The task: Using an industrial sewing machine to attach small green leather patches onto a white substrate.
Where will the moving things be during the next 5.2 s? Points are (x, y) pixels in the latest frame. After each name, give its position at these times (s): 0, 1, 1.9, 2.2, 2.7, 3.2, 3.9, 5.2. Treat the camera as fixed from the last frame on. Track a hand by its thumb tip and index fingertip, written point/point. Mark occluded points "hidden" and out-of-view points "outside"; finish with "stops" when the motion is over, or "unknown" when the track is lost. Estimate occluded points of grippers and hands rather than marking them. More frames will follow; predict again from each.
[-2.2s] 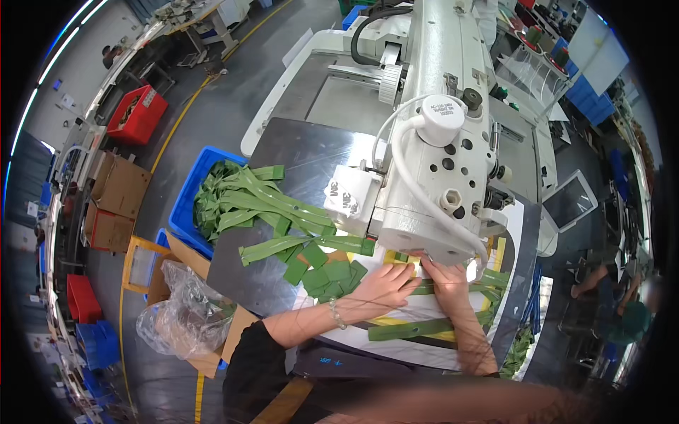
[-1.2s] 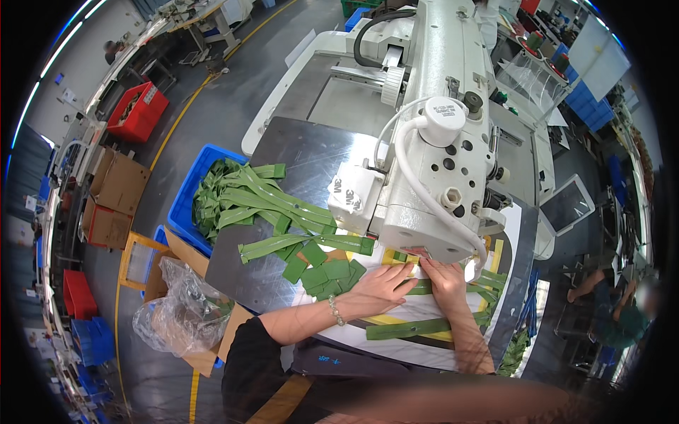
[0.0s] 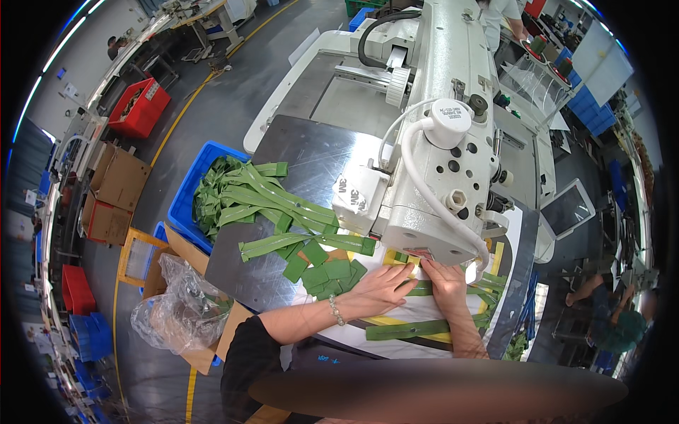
left hand: (401, 303)/(415, 280) (400, 298)/(415, 276) (382, 266)/(395, 254) (383, 266)/(395, 254) (383, 266)/(397, 251) (386, 267)/(399, 252) stops
right hand: (432, 274)/(427, 267) (431, 275)/(425, 260) (411, 264)/(404, 256) (417, 268)/(412, 261) (415, 278)/(416, 267) (428, 271)/(423, 261) stops

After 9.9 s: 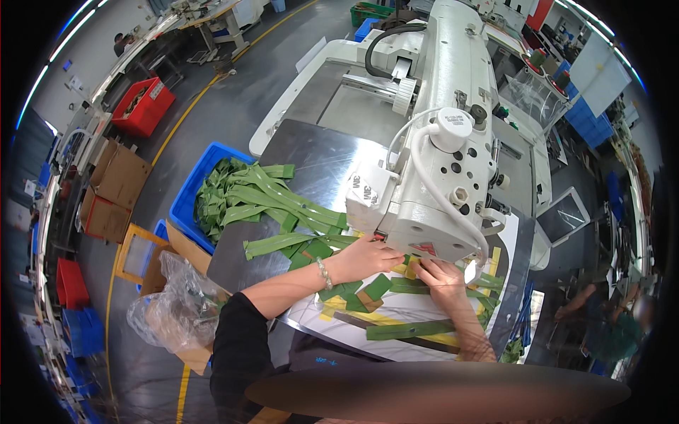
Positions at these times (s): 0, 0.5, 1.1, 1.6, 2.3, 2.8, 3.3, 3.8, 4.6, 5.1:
green zipper strip: (476, 279) (472, 276) (462, 273) (458, 271) (456, 269) (456, 269) (456, 268) (456, 256) (457, 254) (452, 267)
left hand: (384, 272)/(400, 261) (389, 266)/(403, 259) (385, 271)/(394, 252) (385, 268)/(396, 251) (386, 266)/(399, 251) (384, 266)/(398, 251) (382, 266)/(397, 250) (377, 252)/(377, 231) (389, 252)/(387, 237) (386, 266)/(379, 234)
right hand: (427, 276)/(418, 265) (422, 274)/(410, 257) (417, 273)/(410, 256) (413, 273)/(409, 256) (416, 271)/(410, 254) (415, 271)/(409, 254) (414, 271)/(408, 253) (418, 269)/(413, 258) (427, 266)/(421, 253) (415, 279)/(417, 267)

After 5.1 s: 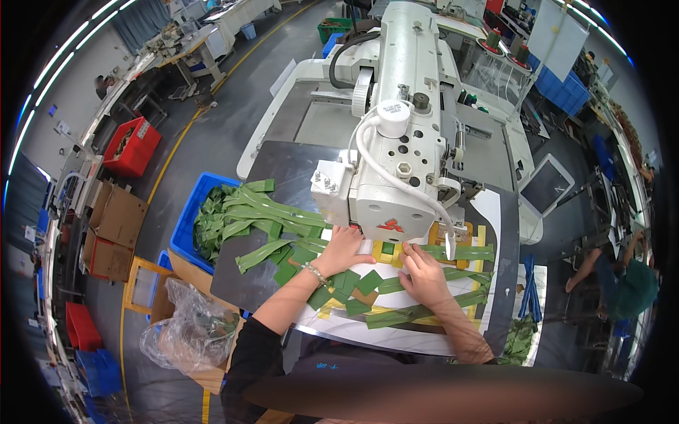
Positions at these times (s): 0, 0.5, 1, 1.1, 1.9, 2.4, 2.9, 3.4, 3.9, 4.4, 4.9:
green zipper strip: (440, 252) (436, 252) (435, 255) (435, 255) (435, 254) (434, 280) (426, 270) (372, 277) stops
left hand: (376, 263)/(366, 234) (377, 264)/(364, 239) (378, 264)/(368, 241) (378, 264)/(370, 241) (376, 264)/(369, 255) (376, 267)/(373, 261) (384, 265)/(386, 249) (368, 267)/(381, 269) (372, 266)/(385, 261) (374, 264)/(385, 259) (370, 262)/(382, 254)
right hand: (406, 270)/(406, 258) (412, 234)/(423, 220) (411, 262)/(412, 244) (408, 261)/(409, 243) (403, 260)/(392, 249) (403, 302)/(402, 301) (434, 275)/(431, 261) (366, 315)/(354, 294) (375, 307)/(357, 293) (376, 305)/(361, 291) (376, 304)/(360, 289)

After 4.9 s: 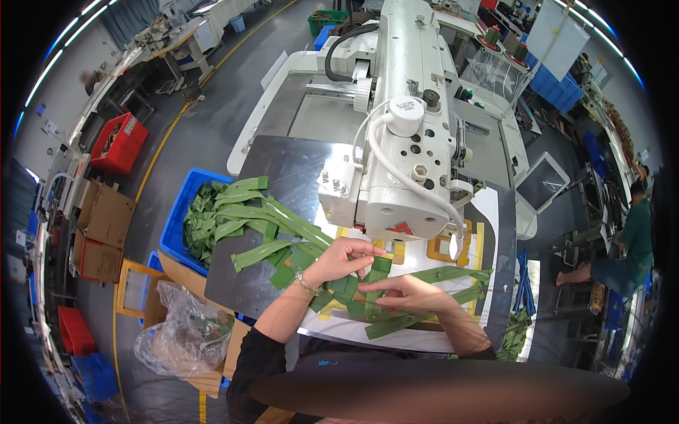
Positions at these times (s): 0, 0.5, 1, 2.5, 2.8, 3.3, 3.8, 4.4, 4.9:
green zipper strip: (378, 276) (350, 283) (278, 195) (282, 189) stops
small green leather patch: hidden hidden hidden (364, 302) (380, 298) (388, 294) (386, 287) (383, 282) (385, 281)
left hand: (370, 261)/(382, 253) (367, 271)/(353, 250) (242, 200)/(230, 191) (351, 305)/(357, 302) (371, 320)/(384, 314) (383, 308)/(388, 296) (382, 285)/(380, 287) stops
right hand: (377, 304)/(361, 289) (381, 332)/(356, 310) (380, 333)/(359, 310) (378, 304)/(371, 303) (385, 299)/(385, 300) (393, 290)/(395, 292) (392, 289)/(390, 285) stops

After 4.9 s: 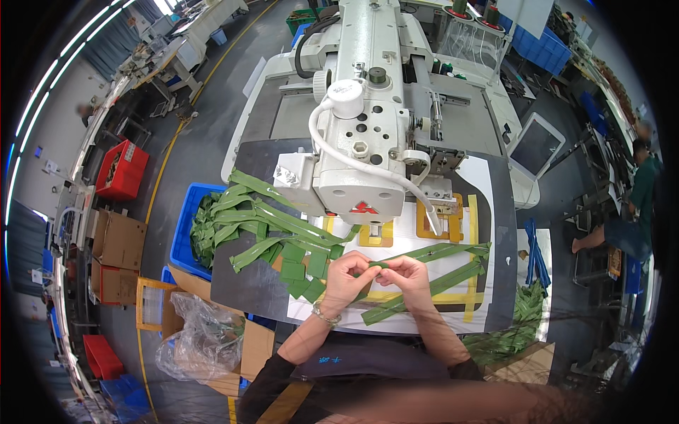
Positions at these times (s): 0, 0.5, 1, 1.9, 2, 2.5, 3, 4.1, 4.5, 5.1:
small green leather patch: (377, 266) (378, 266) (379, 266) (382, 267) (382, 267) (380, 271) (376, 270) (376, 268) (373, 250) (374, 230)
left hand: (377, 269)/(371, 272) (378, 269)/(371, 272) (379, 269)/(372, 273) (382, 265)/(369, 273) (382, 265)/(369, 273) (381, 269)/(365, 278) (376, 274)/(368, 281) (372, 269)/(363, 276) (368, 250)/(359, 254) (379, 269)/(376, 254)
right hand: (383, 271)/(382, 265) (384, 271)/(382, 265) (385, 270)/(384, 268) (389, 267)/(388, 266) (389, 266)/(388, 266) (386, 271)/(386, 272) (378, 273)/(382, 279) (374, 277)/(377, 283) (375, 252)/(380, 256) (379, 227)/(382, 232)

